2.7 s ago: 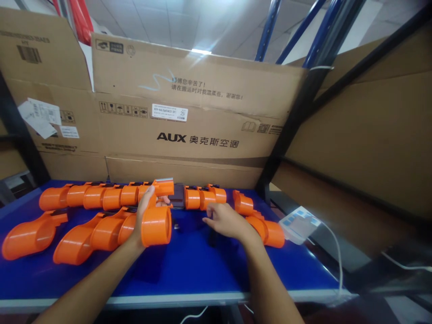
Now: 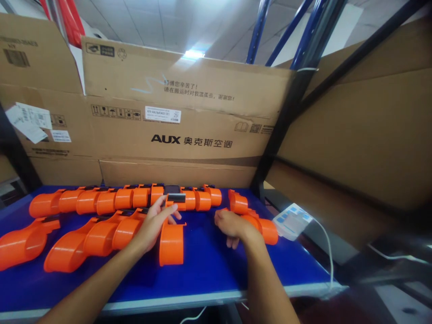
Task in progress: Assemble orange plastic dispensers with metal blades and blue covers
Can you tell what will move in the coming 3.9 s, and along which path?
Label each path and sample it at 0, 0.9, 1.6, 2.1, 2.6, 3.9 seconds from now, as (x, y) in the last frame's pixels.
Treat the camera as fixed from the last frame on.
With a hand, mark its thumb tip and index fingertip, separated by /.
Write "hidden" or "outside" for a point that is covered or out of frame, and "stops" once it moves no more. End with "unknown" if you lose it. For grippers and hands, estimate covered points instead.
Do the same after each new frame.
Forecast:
orange plastic dispenser: (171, 237) (170, 235) (171, 237) (172, 235) (172, 237) (179, 244)
small blue plastic cover: (200, 235) (204, 235) (196, 210) (188, 202) (187, 206) (187, 207)
left hand: (177, 204)/(175, 200) (175, 201)/(172, 198) (176, 203)/(174, 199) (175, 202)/(172, 198) (177, 204)/(174, 197) (189, 223)/(190, 204)
right hand: (214, 218)/(214, 226) (207, 240)/(210, 238) (196, 202)/(201, 197) (186, 204)/(192, 202) (185, 208)/(189, 212) (192, 201)/(192, 198)

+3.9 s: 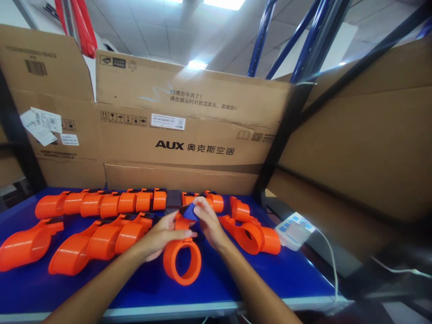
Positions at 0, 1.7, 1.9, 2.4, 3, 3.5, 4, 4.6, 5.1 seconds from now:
orange plastic dispenser: (182, 250) (166, 231) (168, 230) (173, 234) (173, 238) (185, 224) (188, 225) (186, 228) (178, 208)
small blue plastic cover: (190, 212) (160, 195) (161, 196) (168, 199) (171, 201) (171, 201) (171, 203) (170, 210) hidden
blue plastic cover: hidden hidden (182, 210) (187, 204) (185, 204) (189, 202) (188, 205) (190, 211) (186, 218)
left hand: (192, 229)/(192, 209) (157, 192)/(174, 199) (159, 194)/(172, 199) (168, 198)/(178, 203) (171, 201)/(176, 200) (172, 202)/(168, 194) (172, 203)/(169, 195) (169, 209)/(166, 193) (178, 213)/(169, 197)
right hand: (194, 206)/(195, 204) (178, 227)/(175, 231) (185, 214)/(185, 217) (192, 204)/(193, 207) (190, 207)/(192, 212) (192, 208)/(192, 200) (192, 209)/(191, 202) (189, 222)/(189, 203) (188, 226)/(188, 202)

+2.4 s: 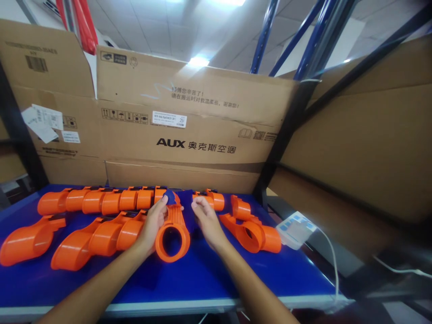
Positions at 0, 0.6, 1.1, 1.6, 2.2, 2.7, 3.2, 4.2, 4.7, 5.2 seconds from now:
orange plastic dispenser: (173, 232) (174, 236) (186, 222) (189, 223) (188, 226) (180, 206) (179, 205) (179, 210) (236, 187) (230, 196)
small blue plastic cover: (169, 197) (172, 199) (172, 200) (172, 202) (171, 208) hidden hidden hidden hidden hidden
blue plastic cover: (188, 202) (186, 202) (190, 200) (189, 203) (191, 209) (186, 216) (186, 216) (169, 198) hidden hidden
left hand: (169, 196)/(179, 201) (172, 199)/(177, 198) (173, 200)/(169, 193) (174, 201)/(170, 193) (170, 207)/(167, 191) (179, 211)/(170, 195) (177, 210)/(167, 197) (157, 192)/(156, 195) (168, 199)/(170, 196) (170, 200)/(171, 198)
right hand: (193, 202)/(194, 205) (191, 205)/(193, 210) (193, 206)/(193, 199) (193, 207)/(192, 200) (190, 220)/(191, 202) (189, 224)/(189, 200) (187, 225)/(189, 201) (186, 234)/(189, 205) (232, 187)/(246, 180) (226, 190)/(235, 189)

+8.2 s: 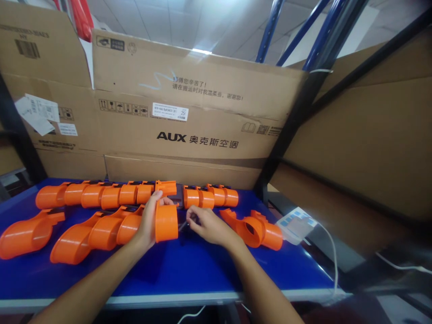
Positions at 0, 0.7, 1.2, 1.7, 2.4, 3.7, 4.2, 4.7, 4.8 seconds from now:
orange plastic dispenser: (166, 217) (167, 228) (174, 235) (173, 232) (167, 231) (152, 221) (157, 223) (163, 226) (167, 229)
metal blade: (184, 225) (194, 199) (198, 192) (197, 191) (195, 196) (160, 181) (165, 184) (171, 187) (175, 189)
black plastic clip: (217, 233) (217, 233) (217, 233) hidden hidden hidden hidden (211, 216) (210, 209)
left hand: (163, 190)/(171, 204) (173, 194)/(171, 204) (179, 200)/(179, 206) (176, 197)/(177, 205) (174, 196)/(175, 211) (153, 182)/(163, 191) unknown
right hand: (190, 220)/(188, 222) (201, 198)/(200, 195) (203, 194)/(204, 194) (203, 194)/(205, 193) (203, 196)/(204, 196) (192, 213)/(188, 211) (216, 227)/(214, 222) (211, 220)/(210, 219) (207, 212)/(206, 211)

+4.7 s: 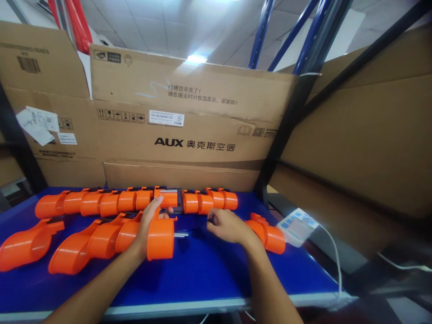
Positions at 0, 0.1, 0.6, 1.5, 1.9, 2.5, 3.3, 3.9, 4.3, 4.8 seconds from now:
orange plastic dispenser: (161, 231) (165, 234) (179, 241) (177, 248) (169, 240) (175, 241) (175, 245) stops
metal blade: (169, 192) (173, 193) (179, 201) hidden hidden hidden hidden hidden hidden hidden
black plastic clip: (211, 220) (209, 213) (194, 204) (184, 207) (175, 200) (174, 202) (177, 205) stops
small blue plastic cover: hidden hidden hidden hidden hidden (205, 231) (193, 216) (190, 211) (189, 217) (187, 217)
left hand: (164, 197)/(170, 209) (168, 199)/(172, 209) (180, 210)/(182, 208) (182, 215)/(185, 209) (174, 208)/(177, 213) (179, 211)/(177, 207) (182, 210)/(181, 206) stops
right hand: (210, 224)/(209, 222) (206, 215)/(205, 214) (196, 210)/(195, 200) (191, 213)/(187, 205) (199, 213)/(199, 213) (209, 230)/(208, 230) (194, 207)/(198, 198) (191, 215)/(193, 218) (190, 216)/(192, 223) (188, 216)/(191, 222)

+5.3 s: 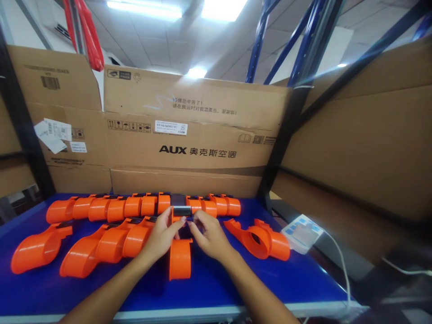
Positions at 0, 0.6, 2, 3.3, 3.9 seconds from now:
orange plastic dispenser: (180, 252) (178, 259) (173, 239) (178, 252) (179, 254)
small blue plastic cover: (190, 221) (193, 216) (165, 202) (175, 211) (181, 215)
blue plastic cover: hidden hidden (195, 233) (197, 208) (209, 204)
left hand: (186, 217)/(184, 212) (189, 221)/(187, 204) (166, 198)/(178, 201) (178, 208)/(185, 210) (182, 213)/(186, 211)
right hand: (191, 221)/(194, 227) (196, 211)/(193, 207) (197, 232)/(194, 231) (203, 205)/(203, 198) (212, 200)/(206, 192)

